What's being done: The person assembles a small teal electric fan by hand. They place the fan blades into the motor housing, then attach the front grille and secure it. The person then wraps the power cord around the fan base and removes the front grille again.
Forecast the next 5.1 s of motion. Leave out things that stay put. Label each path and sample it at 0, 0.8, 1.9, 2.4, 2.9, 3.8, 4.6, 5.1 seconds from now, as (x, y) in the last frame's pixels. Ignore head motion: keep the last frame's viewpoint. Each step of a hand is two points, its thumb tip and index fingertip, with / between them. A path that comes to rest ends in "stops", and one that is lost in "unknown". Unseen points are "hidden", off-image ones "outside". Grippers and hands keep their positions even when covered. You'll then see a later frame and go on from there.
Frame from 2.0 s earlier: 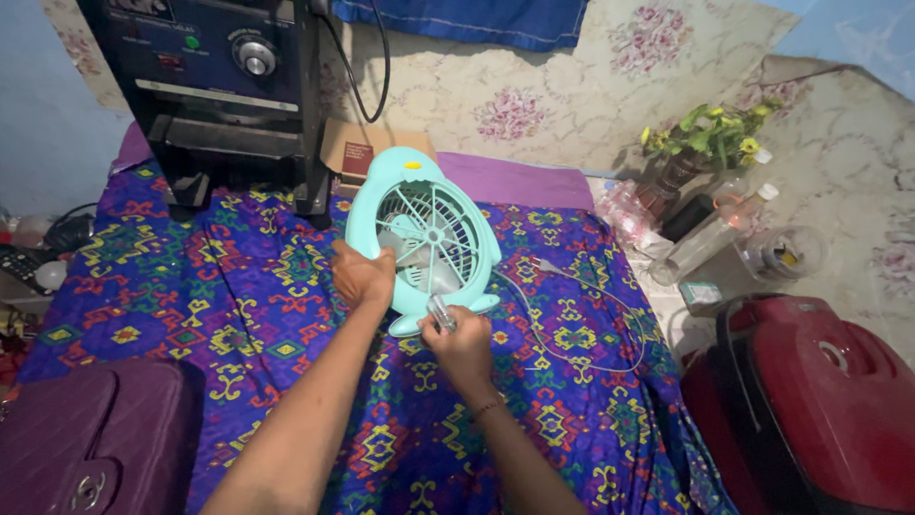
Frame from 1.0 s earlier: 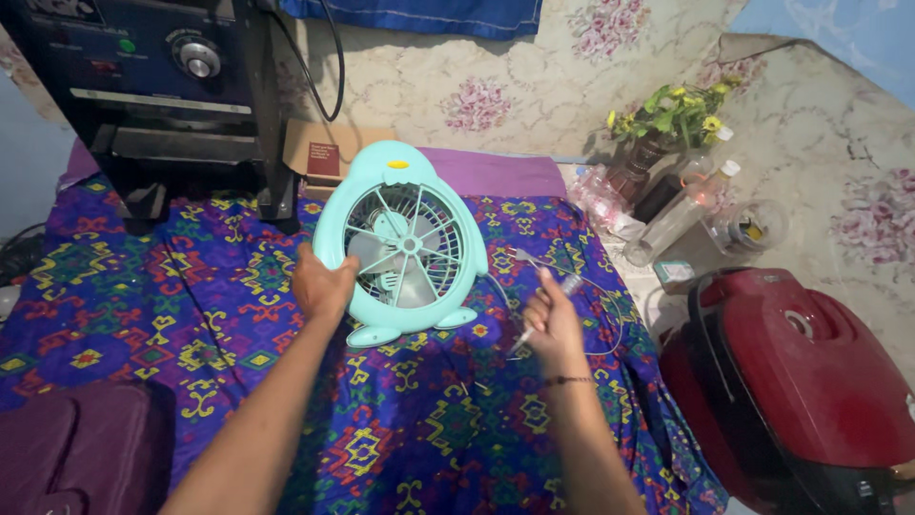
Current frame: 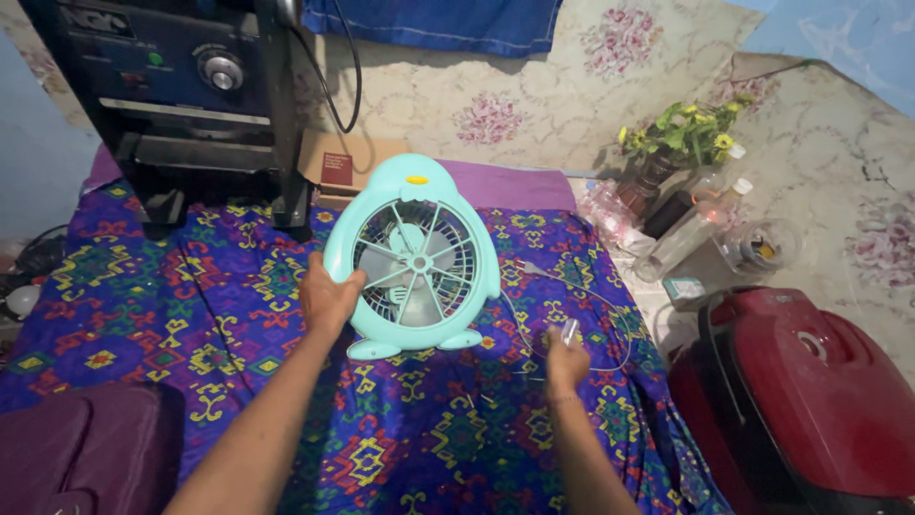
teal fan body with blades: (415, 259) (418, 270) (418, 272) (412, 293) (408, 294) (410, 292) (411, 299) (411, 299)
teal front fan grille: (419, 263) (421, 279) (422, 273) (414, 281) (412, 280) (411, 266) (437, 238) (510, 222)
clear-handled screwdriver: (568, 335) (514, 270) (504, 260) (491, 269) (485, 266) (489, 247) (531, 221) (594, 236)
left hand: (359, 273)/(332, 263) (362, 280)/(339, 261) (362, 282)/(332, 245) (358, 285)/(336, 261) (356, 284)/(328, 261) (354, 268)/(331, 256) (368, 235)/(352, 223) (372, 225)/(342, 208)
right hand: (551, 327)/(554, 342) (483, 273)/(498, 275) (481, 263)/(499, 257) (471, 273)/(497, 257) (468, 271)/(486, 268) (474, 254)/(490, 250) (504, 226)/(526, 222) (571, 236)/(591, 239)

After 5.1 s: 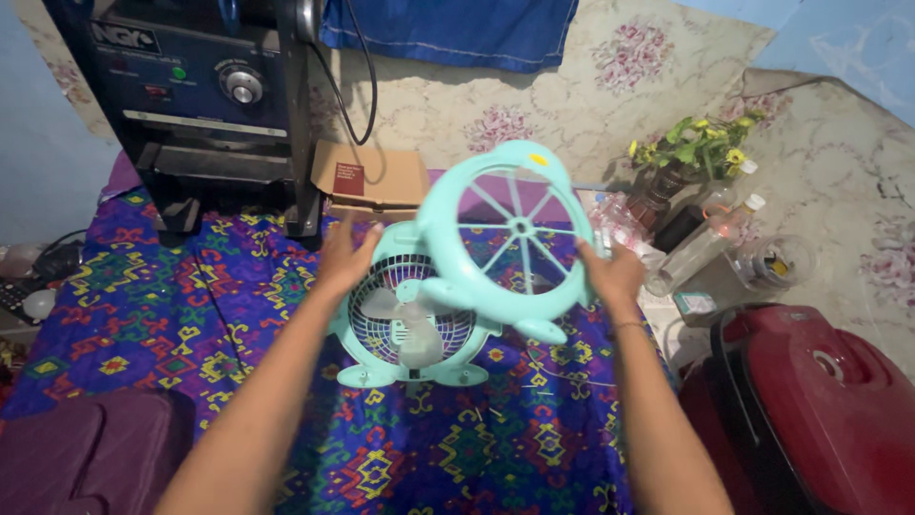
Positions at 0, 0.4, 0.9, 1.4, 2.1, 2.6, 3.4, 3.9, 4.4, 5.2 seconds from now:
teal front fan grille: (516, 229) (594, 266) (589, 316) (585, 322) stops
clear-handled screwdriver: (602, 245) (666, 300) hidden hidden (540, 323) (534, 314) (527, 310) (457, 319) (455, 323) (446, 332)
left hand: (378, 229)/(350, 212) (343, 299)/(345, 303) (340, 297)/(351, 293) (342, 295)/(352, 293) (344, 294)/(354, 292) (341, 295)/(350, 292) (340, 290)/(352, 292) (346, 288)/(357, 285) stops
right hand: (579, 244)/(599, 248) (640, 296)/(669, 314) (622, 347)/(648, 375) (617, 347)/(644, 375) (521, 321)/(515, 338) (507, 320)/(509, 320) (506, 314)/(511, 312) (450, 333)/(459, 329) (453, 340)/(461, 338) (437, 350)/(448, 349)

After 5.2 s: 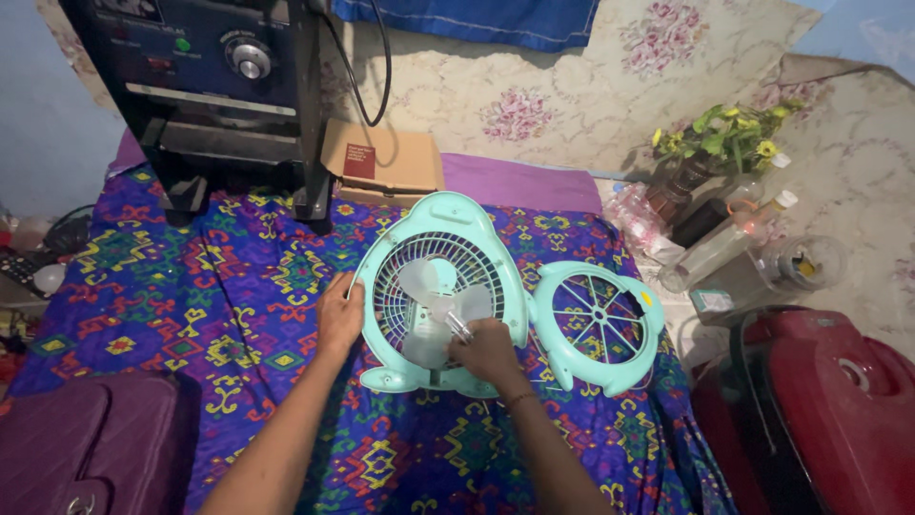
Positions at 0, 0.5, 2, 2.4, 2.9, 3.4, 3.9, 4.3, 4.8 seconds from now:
clear-handled screwdriver: (459, 328) (486, 275) (492, 278) (477, 279) (467, 278) (456, 285) (456, 288) (462, 293) (473, 290)
left hand: (358, 281)/(367, 277) (367, 279)/(376, 274) (353, 274)/(357, 273) (346, 286)/(344, 286) (356, 288)/(341, 265) (384, 320)/(410, 275) (374, 320)/(423, 303) (384, 321)/(428, 303) (386, 317)/(428, 303)
right hand: (450, 346)/(461, 345) (480, 291)/(483, 280) (481, 272)/(493, 285) (460, 278)/(477, 290) (450, 281)/(467, 287) (441, 300)/(456, 295) (449, 294)/(470, 291) (456, 299)/(462, 290) (461, 293)/(483, 282)

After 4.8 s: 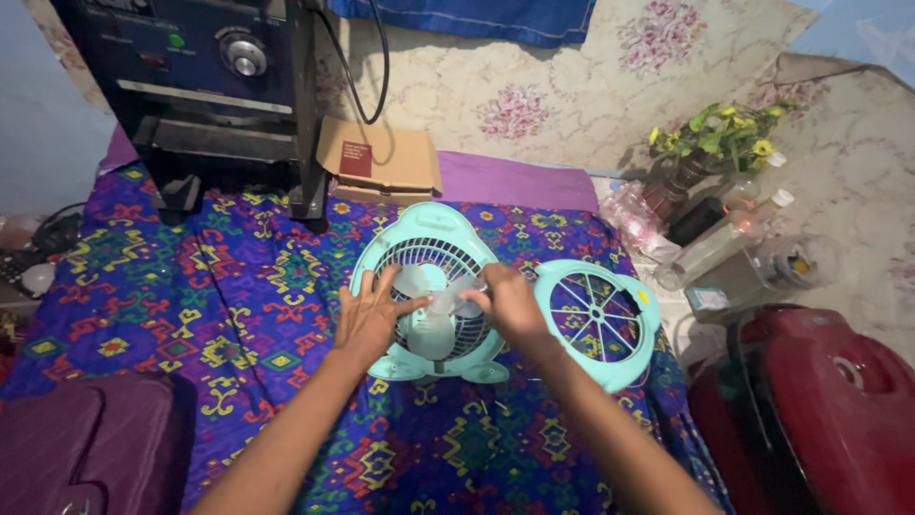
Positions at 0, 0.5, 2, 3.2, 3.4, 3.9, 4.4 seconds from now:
clear-handled screwdriver: (473, 290) (471, 294) (472, 285) (497, 257) (463, 283) (439, 293) (425, 302)
right hand: (461, 293)/(483, 282) (462, 296)/(479, 286) (460, 295)/(482, 279) (495, 240)/(511, 249) (451, 275)/(471, 276) (418, 298)/(437, 293) (407, 324)/(403, 261)

